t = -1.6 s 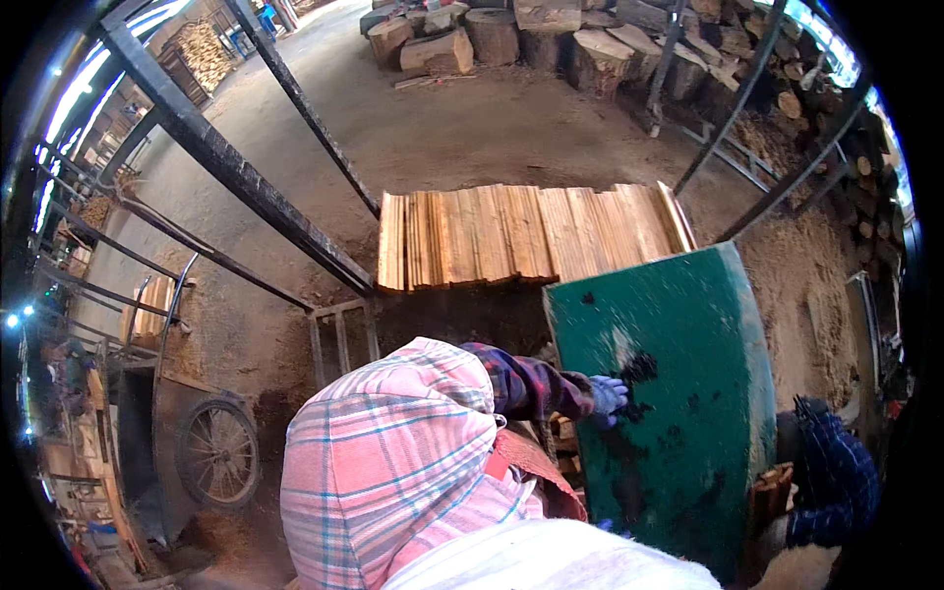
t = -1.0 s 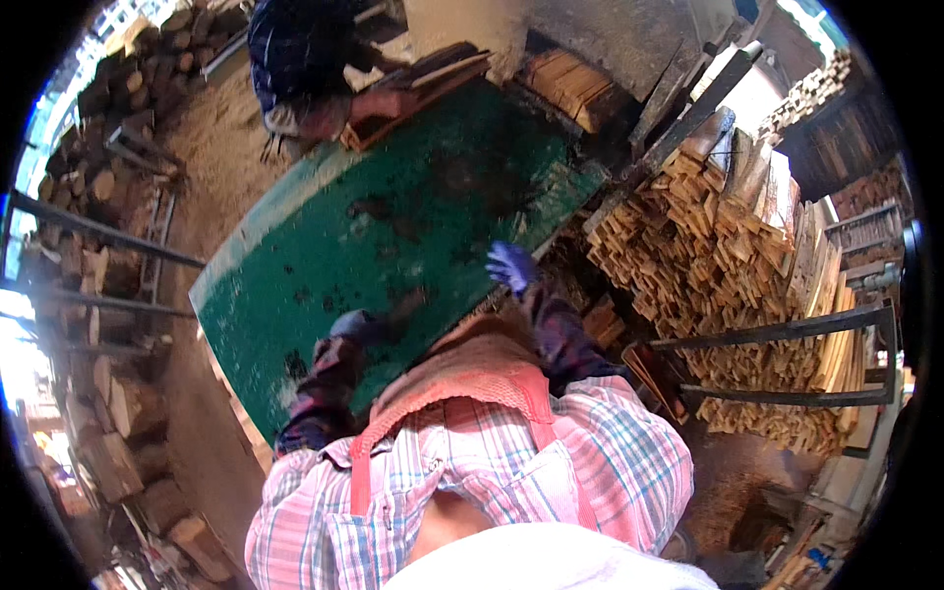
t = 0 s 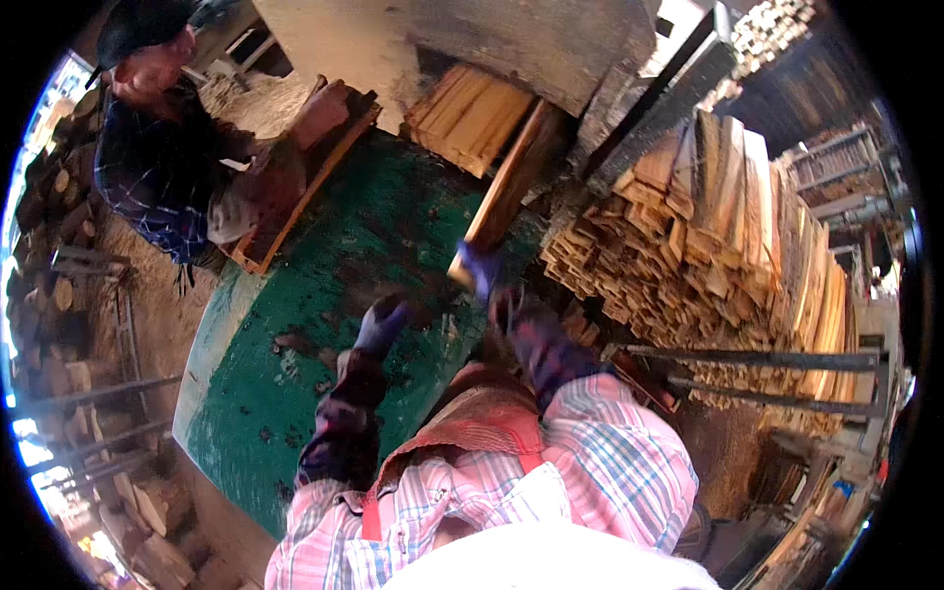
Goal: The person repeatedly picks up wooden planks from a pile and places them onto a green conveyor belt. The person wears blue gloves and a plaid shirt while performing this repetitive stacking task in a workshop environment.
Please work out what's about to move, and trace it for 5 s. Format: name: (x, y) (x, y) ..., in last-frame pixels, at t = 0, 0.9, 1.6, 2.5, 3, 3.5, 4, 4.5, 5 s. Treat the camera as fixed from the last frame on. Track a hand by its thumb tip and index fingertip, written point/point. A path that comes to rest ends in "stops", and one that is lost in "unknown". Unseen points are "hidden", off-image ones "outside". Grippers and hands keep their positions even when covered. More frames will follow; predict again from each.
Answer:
bark-edged wood slab: (506, 189) (823, 98) hidden hidden hidden hidden hidden hidden hidden
light wooden plank: (432, 97) (432, 97) (419, 126) (773, 270) (727, 147) hidden hidden hidden hidden
bundle of sawn planks: (472, 118) (472, 118) (472, 118) (472, 118) (472, 118) (482, 132) (424, 265) (348, 413) (353, 528)
left hand: (403, 308)/(410, 307) (544, 249)/(545, 225) (384, 203)/(375, 182) (453, 339)/(455, 321) (405, 209)/(384, 194) (444, 144)/(417, 148) (436, 373)/(424, 372) (301, 495)/(305, 496) outside
right hand: (460, 246)/(466, 251) (792, 174)/(776, 160) (540, 280)/(542, 269) (715, 305)/(736, 288) (717, 201)/(726, 196) (512, 120)/(507, 127) (439, 252)/(450, 241) (321, 438)/(321, 416) (335, 577)/(331, 561)

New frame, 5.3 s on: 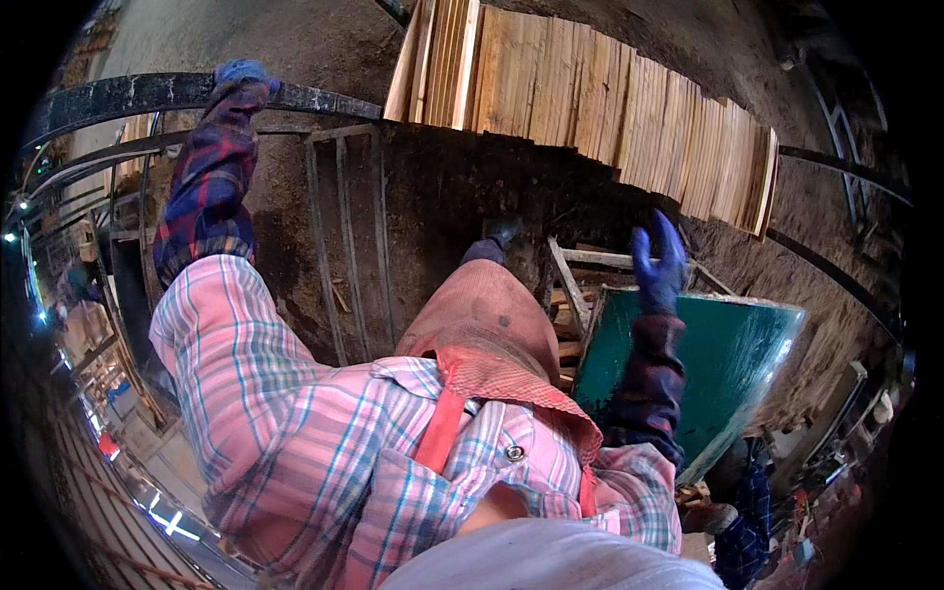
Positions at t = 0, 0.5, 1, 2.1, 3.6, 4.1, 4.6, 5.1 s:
bundle of sawn planks: hidden hidden hidden (555, 578) (555, 578) (555, 578) (561, 573) (564, 560)
left hand: (269, 77)/(256, 80) (249, 128)/(241, 111) (254, 163)/(245, 155) (593, 453)/(620, 450) (563, 517)/(562, 512) (609, 514)/(613, 506) (600, 540)/(604, 537) (589, 541)/(587, 531)
right hand: (639, 232)/(652, 217) (662, 233)/(669, 232) (573, 314)/(621, 295) (536, 535)/(534, 533) (489, 551)/(494, 548) (524, 520)/(527, 513) (534, 547)/(537, 536) (548, 554)/(556, 542)

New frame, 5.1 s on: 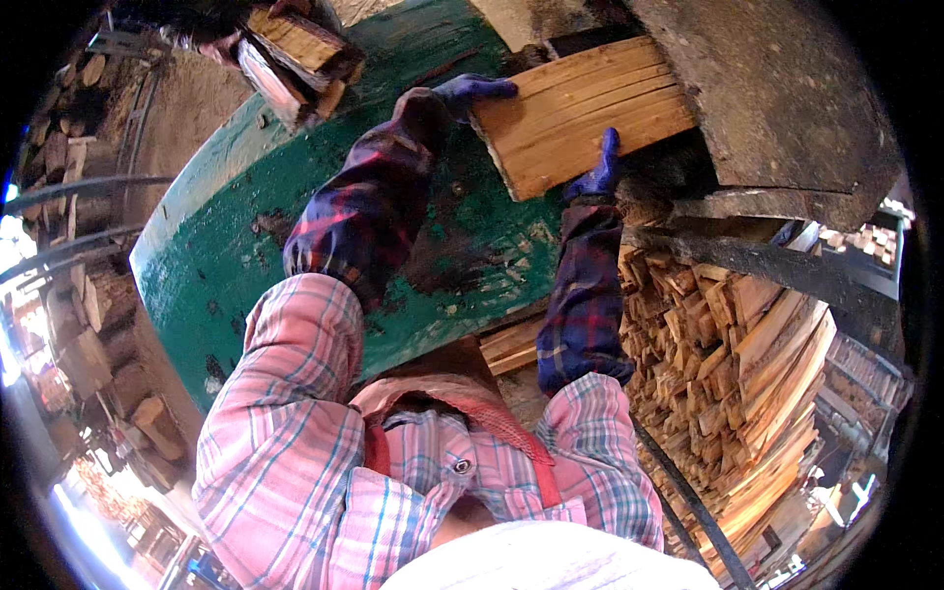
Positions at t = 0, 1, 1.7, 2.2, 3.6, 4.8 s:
bundle of sawn planks: (581, 115) (170, 399) (98, 349) (98, 338) hidden hidden
left hand: (511, 90)/(511, 99) (179, 402)/(181, 387) (86, 380)/(85, 374) (147, 356)/(146, 342) (325, 250)/(303, 207) (479, 81)/(486, 79)
right hand: (615, 136)/(593, 124) (184, 383)/(188, 369) (79, 341)/(70, 331) (230, 334)/(224, 308) (490, 191)/(500, 193) (547, 288)/(547, 275)

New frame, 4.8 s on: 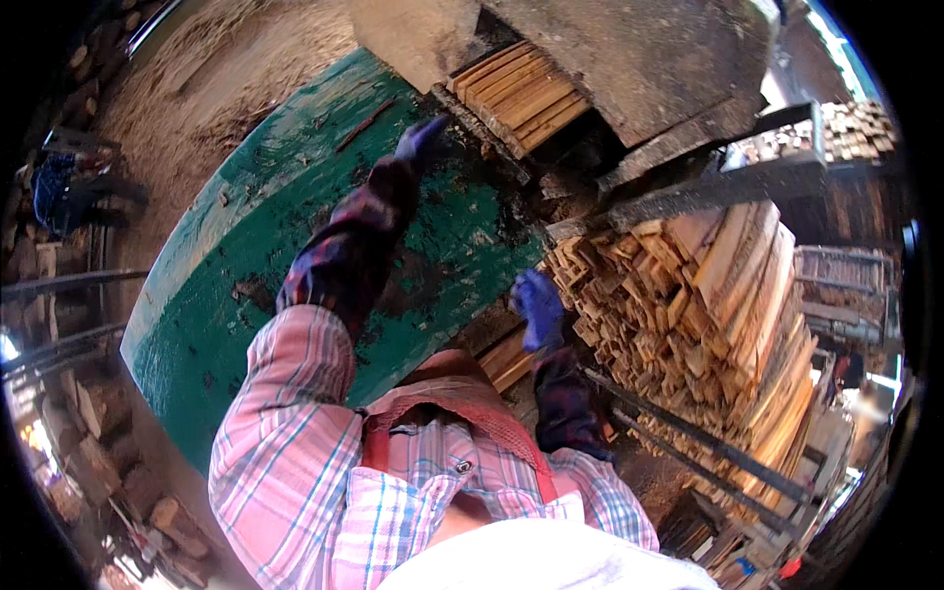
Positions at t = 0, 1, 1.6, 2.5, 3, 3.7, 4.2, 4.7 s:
narrow wooden plank: (494, 69) (482, 75) (473, 73) (304, 355) (482, 420) (581, 388) stops
narrow brown wooden plank: (487, 60) (468, 68) (457, 69) (287, 373) (344, 388) (432, 360) (721, 186) hidden
bundle of sawn planks: (528, 100) (528, 100) (528, 100) (528, 100) (528, 100) (528, 100) (381, 103) (431, 129)
left hand: (444, 125)/(447, 123) (410, 123)/(418, 98) (407, 131)/(406, 104) (296, 346)/(303, 337) (353, 374)/(352, 360) (432, 405)/(436, 372) (313, 213)/(297, 183) (325, 198)/(304, 196)
right hand: (532, 283)/(529, 274) (519, 318)/(521, 308) (456, 309)/(459, 294) (334, 391)/(335, 378) (470, 426)/(468, 421) (414, 423)/(423, 408) (692, 238)/(697, 226) (393, 130)/(416, 130)

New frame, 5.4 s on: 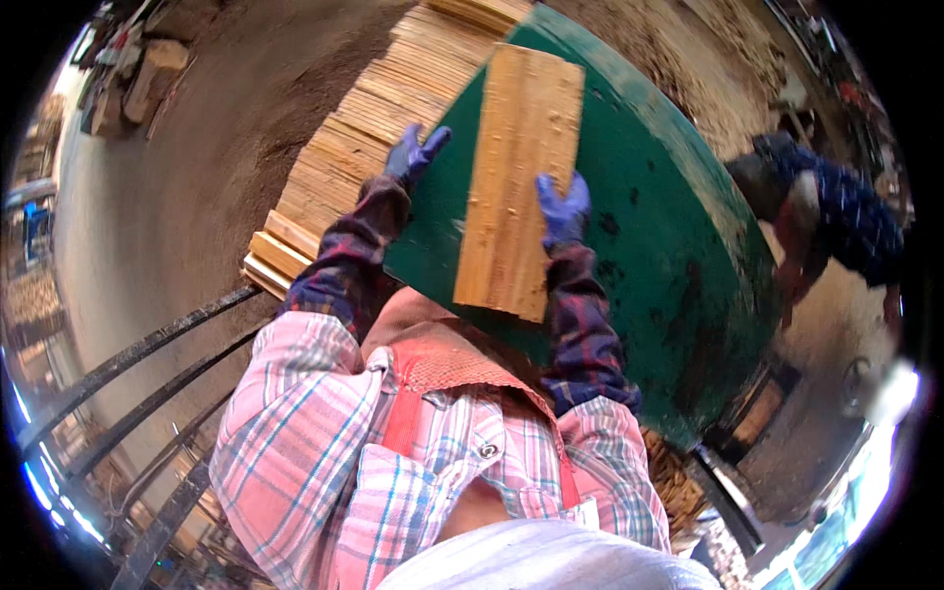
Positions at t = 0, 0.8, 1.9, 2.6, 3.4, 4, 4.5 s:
bundle of sawn planks: (519, 183) outside hidden hidden hidden hidden hidden
bark-edged wood slab: hidden hidden (739, 408) (672, 426) hidden hidden hidden
left hand: (453, 134)/(432, 124) outside (684, 314)/(694, 290) (690, 424)/(679, 427) (744, 364)/(741, 357) (775, 350)/(767, 342) (741, 325)/(753, 317)
right hand: (539, 178)/(548, 168) (498, 34)/(535, 1) (740, 397)/(727, 379) (600, 430)/(611, 436) (703, 451)/(703, 444) (697, 417)/(696, 411) (662, 432)/(662, 425)

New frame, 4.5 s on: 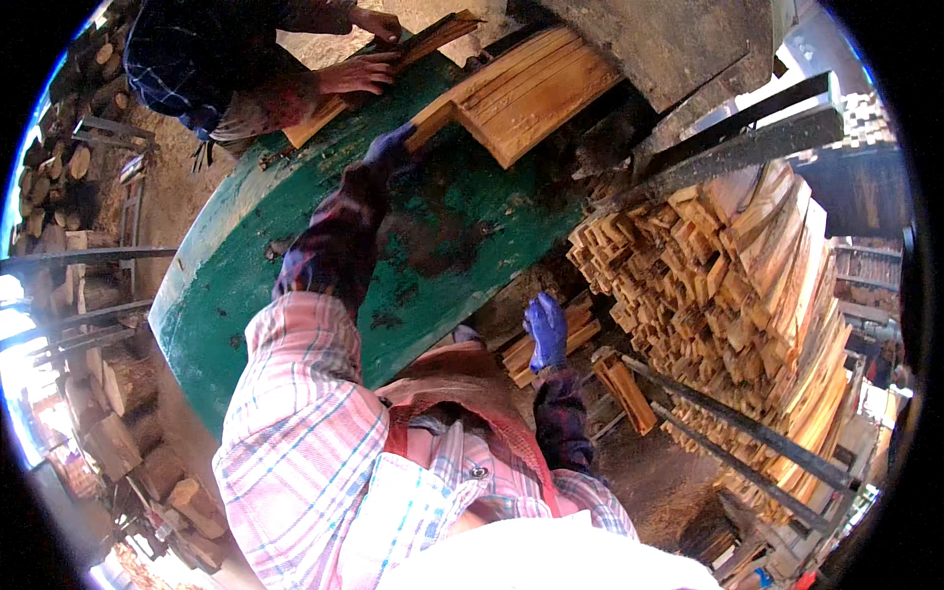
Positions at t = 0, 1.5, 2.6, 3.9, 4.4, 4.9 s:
light wooden plank: (469, 91) (776, 210) hidden hidden hidden hidden
bundle of sawn planks: (537, 94) (537, 94) (416, 220) (246, 223) (246, 223) hidden
left hand: (418, 152)/(413, 130) (480, 231)/(481, 209) (374, 259)/(376, 240) (212, 366)/(222, 347) (326, 265)/(329, 248) (658, 182)/(651, 171)
right hand: (531, 300)/(535, 289) (752, 250)/(753, 251) (461, 236)/(451, 235) (275, 271)/(254, 234) (439, 272)/(424, 238) (723, 178)/(735, 173)

